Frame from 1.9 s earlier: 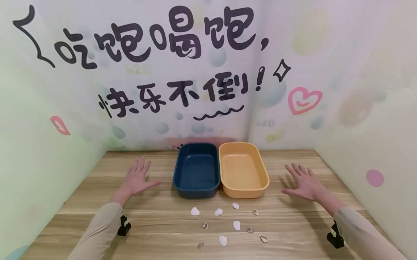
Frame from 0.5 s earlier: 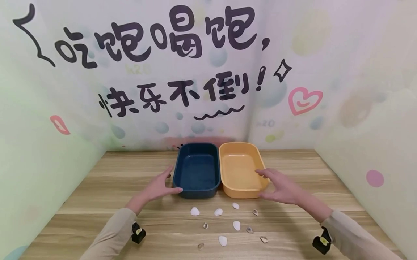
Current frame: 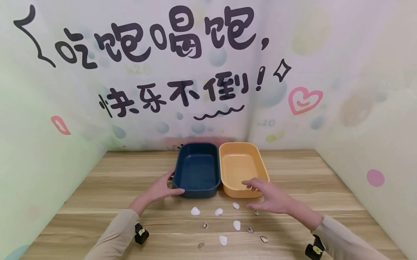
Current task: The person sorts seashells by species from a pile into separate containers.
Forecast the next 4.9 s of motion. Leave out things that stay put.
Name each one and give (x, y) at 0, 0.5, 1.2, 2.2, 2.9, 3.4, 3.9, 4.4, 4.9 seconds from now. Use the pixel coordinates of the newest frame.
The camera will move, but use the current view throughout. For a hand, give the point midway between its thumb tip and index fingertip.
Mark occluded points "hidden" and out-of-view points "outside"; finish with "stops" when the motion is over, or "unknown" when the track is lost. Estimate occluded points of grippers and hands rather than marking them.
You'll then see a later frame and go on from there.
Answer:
white seashell: (237, 225) (237, 225) (237, 225) (237, 221) (230, 208) (220, 189) (219, 180) (214, 169) (205, 166)
right hand: (244, 194) (235, 211) (235, 224) (235, 222) (229, 208) (218, 190) (216, 181) (212, 169) (208, 163)

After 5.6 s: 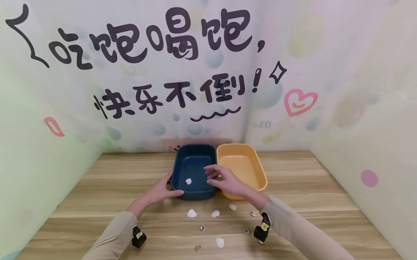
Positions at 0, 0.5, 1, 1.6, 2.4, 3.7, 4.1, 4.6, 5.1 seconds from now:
white seashell: (216, 214) (216, 214) (216, 214) (216, 214) (216, 214) (216, 216) (216, 214) (214, 207) (211, 191)
right hand: (205, 175) (205, 186) (207, 203) (208, 212) (210, 213) (215, 217) (216, 214) (214, 207) (210, 192)

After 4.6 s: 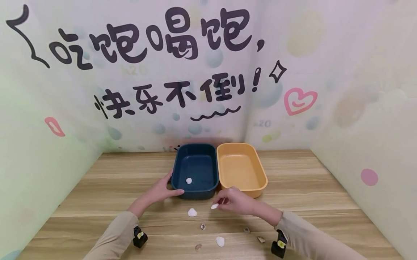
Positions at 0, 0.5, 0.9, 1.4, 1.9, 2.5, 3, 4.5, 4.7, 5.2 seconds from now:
white seashell: (214, 206) (211, 191) (208, 182) (207, 174) (207, 170) stops
right hand: (214, 207) (210, 192) (208, 183) (206, 174) (209, 160) (213, 165) (215, 170) (211, 226) (213, 235) (218, 242)

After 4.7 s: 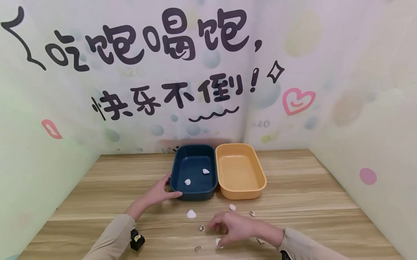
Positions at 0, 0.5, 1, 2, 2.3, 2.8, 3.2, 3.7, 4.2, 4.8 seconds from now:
white seashell: (219, 243) (220, 243) (220, 241) (222, 227) (220, 217) (215, 191) (213, 177) (207, 169) (188, 174) (188, 174)
right hand: (212, 237) (217, 244) (217, 242) (219, 229) (218, 220) (213, 193) (210, 179) (205, 170) (203, 167) (209, 170)

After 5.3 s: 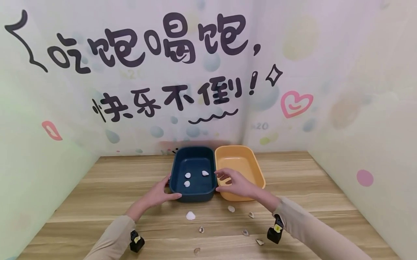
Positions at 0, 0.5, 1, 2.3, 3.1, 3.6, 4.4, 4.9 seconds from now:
small off-white seashell: (231, 209) (231, 209) hidden (232, 218) (232, 215) (228, 210) (214, 192) (206, 181)
right hand: (214, 180) (220, 189) (222, 202) (231, 219) (231, 215) (228, 209) (212, 192) (205, 180)

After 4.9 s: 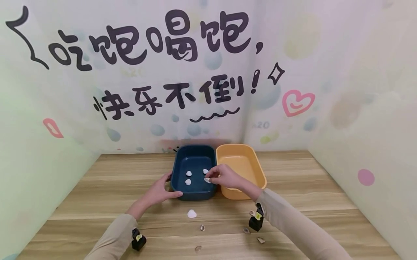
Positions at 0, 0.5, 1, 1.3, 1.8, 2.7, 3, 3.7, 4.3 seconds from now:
right hand: (206, 179) (205, 166) (208, 170) (209, 175) (210, 186) (196, 203) (190, 206) (189, 214) (190, 217)

